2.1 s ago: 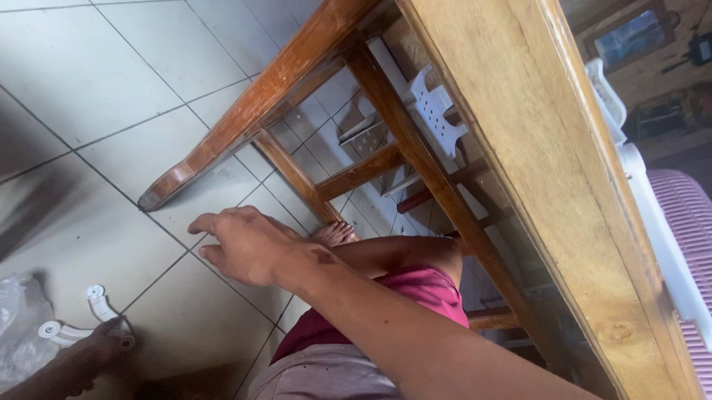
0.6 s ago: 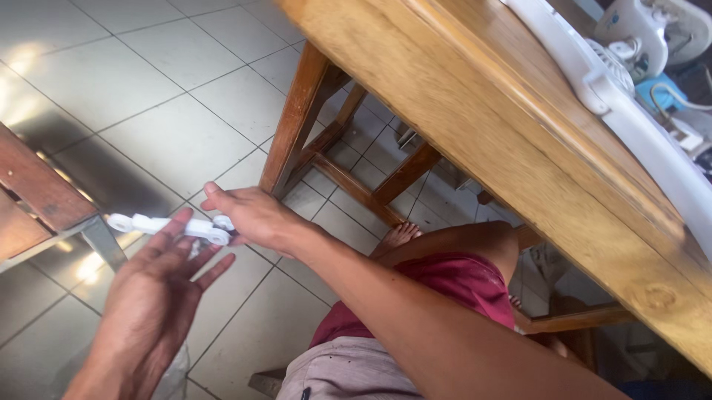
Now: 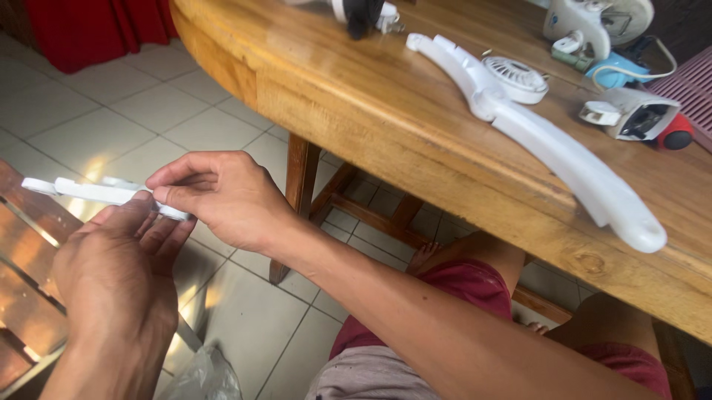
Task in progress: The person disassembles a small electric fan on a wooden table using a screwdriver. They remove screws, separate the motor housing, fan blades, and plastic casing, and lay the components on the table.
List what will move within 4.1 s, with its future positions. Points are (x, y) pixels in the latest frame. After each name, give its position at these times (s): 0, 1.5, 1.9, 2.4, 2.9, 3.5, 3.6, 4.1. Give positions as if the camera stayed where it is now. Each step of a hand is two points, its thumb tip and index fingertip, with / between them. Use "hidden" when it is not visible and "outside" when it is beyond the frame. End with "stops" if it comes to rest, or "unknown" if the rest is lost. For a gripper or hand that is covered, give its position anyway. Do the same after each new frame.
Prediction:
small white plastic brackets: (106, 193) outside outside (600, 28) (638, 21) stops
curved white plastic arm half: (576, 164) (576, 164) (576, 164) (576, 164) (576, 164) (552, 167) (565, 160) (525, 79)
curved white plastic arm half: (456, 67) (456, 67) (456, 67) (456, 67) (456, 67) (440, 71) stops
left hand: (134, 200)/(137, 198) outside/(500, 20) (488, 13)/(481, 26) (450, 29)/(449, 14) (451, 27)/(461, 14) (446, 65)/(471, 44) (458, 83)/(485, 55) (471, 85)/(485, 67)
right hand: (161, 197)/(152, 187) (513, 42)/outside (508, 68)/(517, 13) (542, 44)/(563, 9) (540, 53)/(538, 51) (482, 128)/(498, 97) (498, 115)/(502, 76) (574, 8)/(580, 18)

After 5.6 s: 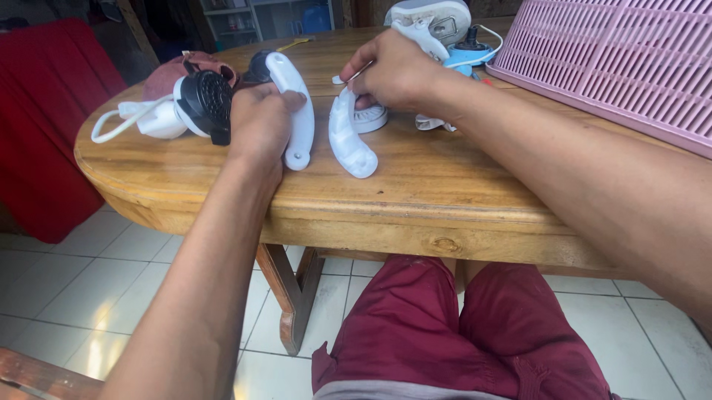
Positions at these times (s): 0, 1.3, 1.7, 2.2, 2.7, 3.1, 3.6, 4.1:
curved white plastic arm half: (345, 133) (372, 136) stops
curved white plastic arm half: (298, 109) (300, 97) (304, 83) (355, 35) (340, 47) (339, 43) (332, 38) (325, 52)
black and white fan motor with cord: (191, 108) (191, 108) (191, 108) (191, 108) (195, 100) (176, 59) (240, 60) (237, 73)
left hand: (300, 96)/(308, 94) (296, 84)/(300, 77) (295, 76)/(294, 60) (175, 148)/(186, 118) (175, 115)/(167, 98) (202, 83)/(174, 86) (234, 38)/(279, 38) (229, 63)/(272, 47)
right hand: (353, 86)/(347, 83) (318, 81)/(320, 74) (305, 115)/(310, 83) (351, 45)/(343, 57) (338, 56)/(335, 69) (338, 56)/(335, 65) (341, 62)/(337, 56) (344, 76)/(348, 61)

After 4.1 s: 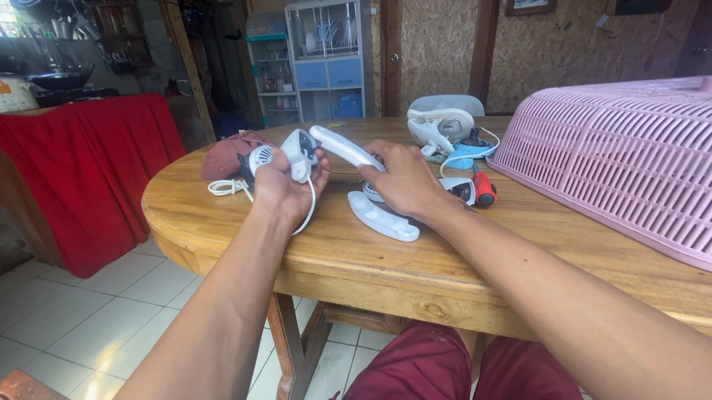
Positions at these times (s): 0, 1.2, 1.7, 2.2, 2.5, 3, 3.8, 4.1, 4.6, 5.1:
curved white plastic arm half: (348, 150) (342, 154) (347, 151) (352, 154) (349, 169) (346, 177) (342, 180) (338, 178) (361, 96) (331, 128)
black and white fan motor with cord: (280, 158) (281, 159) (281, 153) (293, 141) (291, 148) (289, 150) (279, 153) (282, 152) (275, 82) (253, 109)
left hand: (275, 150)/(308, 141) (294, 159)/(313, 158) (304, 155)/(316, 155) (304, 143)/(314, 149) (310, 152)/(312, 157) (312, 161)/(319, 161) (304, 162)/(309, 165) (306, 160)/(310, 163) (304, 90)/(310, 89) (282, 116)/(288, 117)
right hand: (361, 168)/(365, 155) (358, 176)/(364, 153) (362, 174)/(370, 145) (353, 166)/(365, 151) (356, 189)/(361, 162) (354, 197)/(356, 166) (368, 166)/(378, 169) (355, 175)/(358, 175) (295, 169)/(292, 155) (336, 151)/(332, 157)

